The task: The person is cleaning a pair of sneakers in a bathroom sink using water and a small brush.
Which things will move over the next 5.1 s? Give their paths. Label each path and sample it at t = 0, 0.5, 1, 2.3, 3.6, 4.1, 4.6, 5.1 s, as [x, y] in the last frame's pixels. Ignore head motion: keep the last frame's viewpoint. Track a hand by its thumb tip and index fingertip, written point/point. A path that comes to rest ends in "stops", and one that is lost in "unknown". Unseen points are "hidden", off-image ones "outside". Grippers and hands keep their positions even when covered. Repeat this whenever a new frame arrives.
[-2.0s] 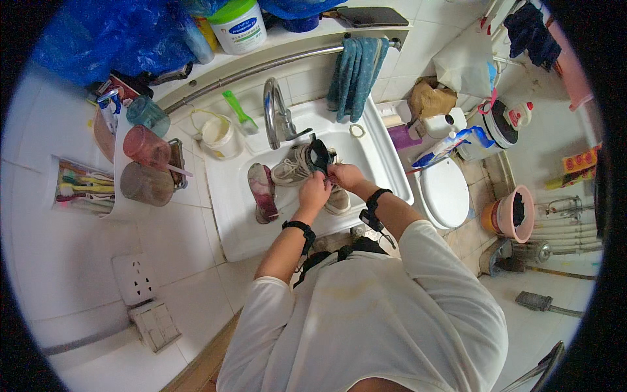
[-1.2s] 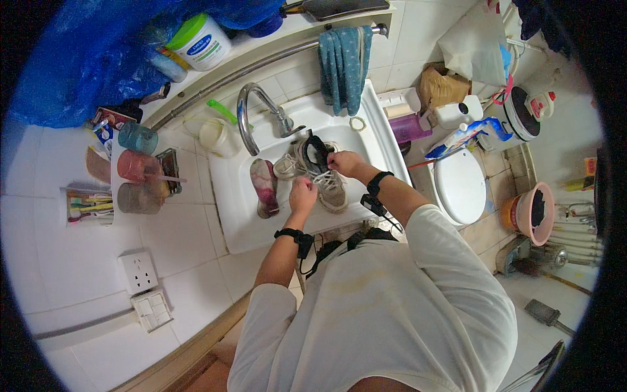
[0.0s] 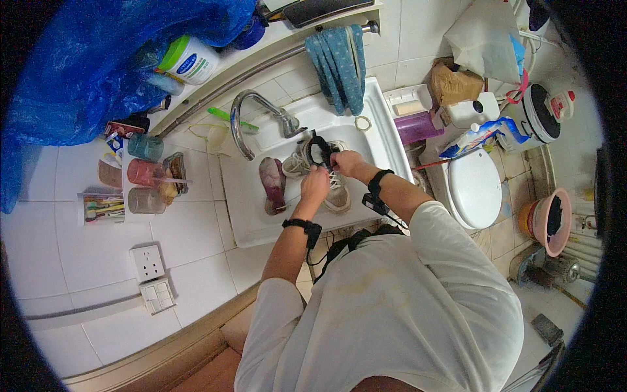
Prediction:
beige sneaker with black lining: [328, 173] [328, 174] [330, 173] hidden [327, 189] [329, 172] [329, 172] [323, 177]
left hand: [328, 175]/[323, 174] [324, 174]/[319, 172] [337, 171]/[330, 167] [322, 181]/[319, 171] [325, 180]/[321, 174] [332, 173]/[328, 167] [331, 173]/[328, 175] [314, 189]/[310, 190]

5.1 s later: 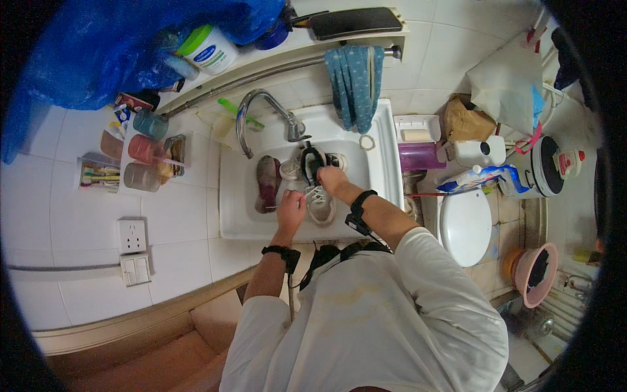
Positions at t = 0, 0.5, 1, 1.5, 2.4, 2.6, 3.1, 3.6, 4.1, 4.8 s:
white shoelace: [315, 196] [328, 192] [328, 193] [331, 193] [332, 191] [337, 190] [329, 193] [307, 188] [313, 196] [317, 193]
left hand: [305, 197]/[301, 197] [324, 185]/[321, 179] [326, 185]/[322, 179] [323, 179]/[324, 178] [324, 182]/[320, 178] [325, 183]/[325, 178] [323, 183]/[327, 182] [297, 181]/[299, 174] [309, 185]/[316, 175] [314, 179]/[311, 175]
right hand: [323, 181]/[321, 178] [335, 185]/[337, 179] [331, 186]/[336, 182] [334, 182]/[339, 181] [336, 176]/[345, 176] [342, 176]/[346, 179] [334, 185]/[343, 182] [324, 187]/[328, 182] [328, 182]/[332, 173] [326, 186]/[329, 182]

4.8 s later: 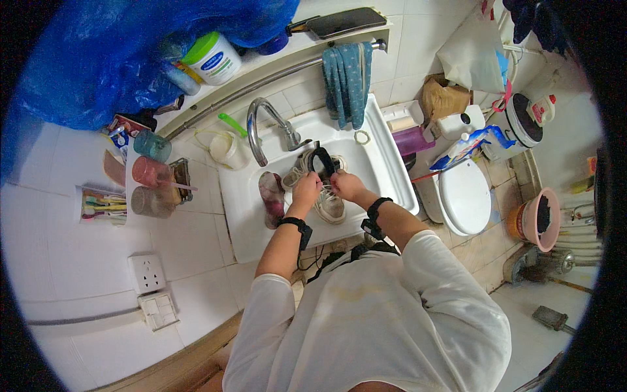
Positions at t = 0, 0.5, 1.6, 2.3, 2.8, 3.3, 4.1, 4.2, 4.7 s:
right hand: [334, 186]/[336, 182] [328, 183]/[327, 176] [328, 185]/[328, 183] [329, 188]/[330, 185] [367, 183]/[367, 180] [324, 187]/[323, 184] [325, 187]/[325, 186] [327, 188]/[327, 186] [350, 186]/[348, 184]

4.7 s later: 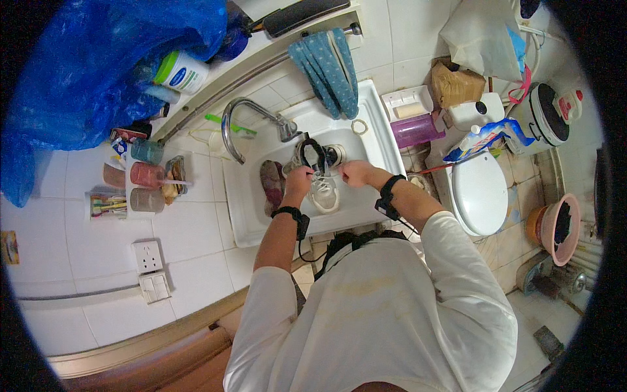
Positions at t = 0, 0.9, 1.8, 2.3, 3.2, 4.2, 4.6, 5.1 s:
left hand: [310, 174]/[311, 172] [314, 178]/[313, 176] [316, 179]/[314, 171] [319, 173]/[319, 170] [318, 173]/[318, 170] [327, 184]/[326, 181] [321, 184]/[317, 183] [323, 184]/[319, 180]
right hand: [345, 178]/[344, 175] [323, 178]/[324, 175] [326, 172]/[327, 170] [328, 174]/[324, 172] [330, 166]/[328, 162] [337, 181]/[342, 179] [337, 179]/[340, 176] [334, 182]/[337, 176]

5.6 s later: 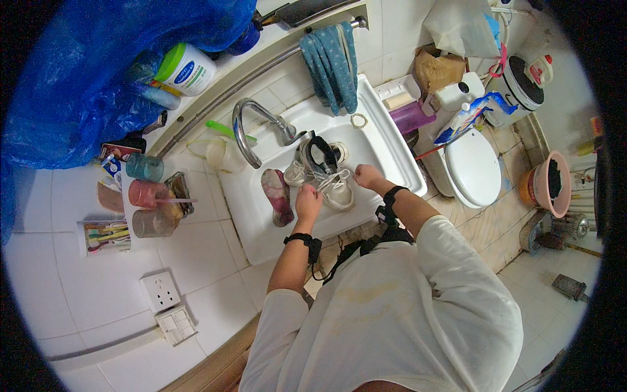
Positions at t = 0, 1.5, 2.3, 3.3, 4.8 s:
left hand: [318, 190]/[314, 189] [339, 181]/[333, 176] [315, 195]/[310, 194] [326, 188]/[321, 186] [318, 194]/[313, 190]
right hand: [352, 174]/[358, 174] [343, 176]/[345, 171] [378, 164]/[379, 159] [360, 170]/[360, 166] [354, 173]/[355, 168]

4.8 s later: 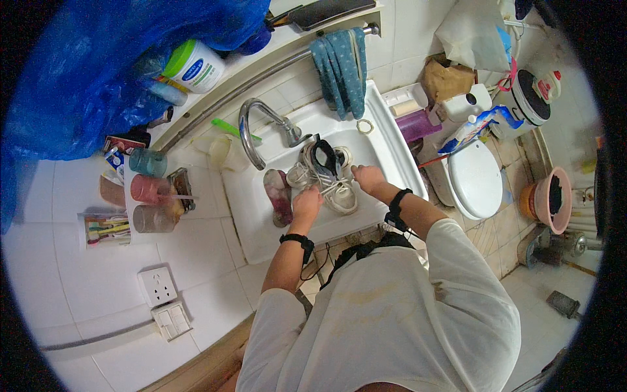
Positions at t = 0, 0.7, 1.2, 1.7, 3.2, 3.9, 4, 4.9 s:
left hand: [319, 197]/[314, 193] [332, 186]/[327, 184] [329, 183]/[326, 184] [328, 179]/[331, 166] [338, 182]/[338, 178] [333, 181]/[331, 176] [332, 181]/[333, 176] [326, 193]/[329, 181]
right hand: [356, 178]/[357, 173] [344, 180]/[347, 175] [339, 183]/[339, 180] [340, 183]/[340, 180] [343, 171]/[350, 173] [344, 175]/[343, 176] [343, 178]/[344, 179] [333, 188]/[338, 188]

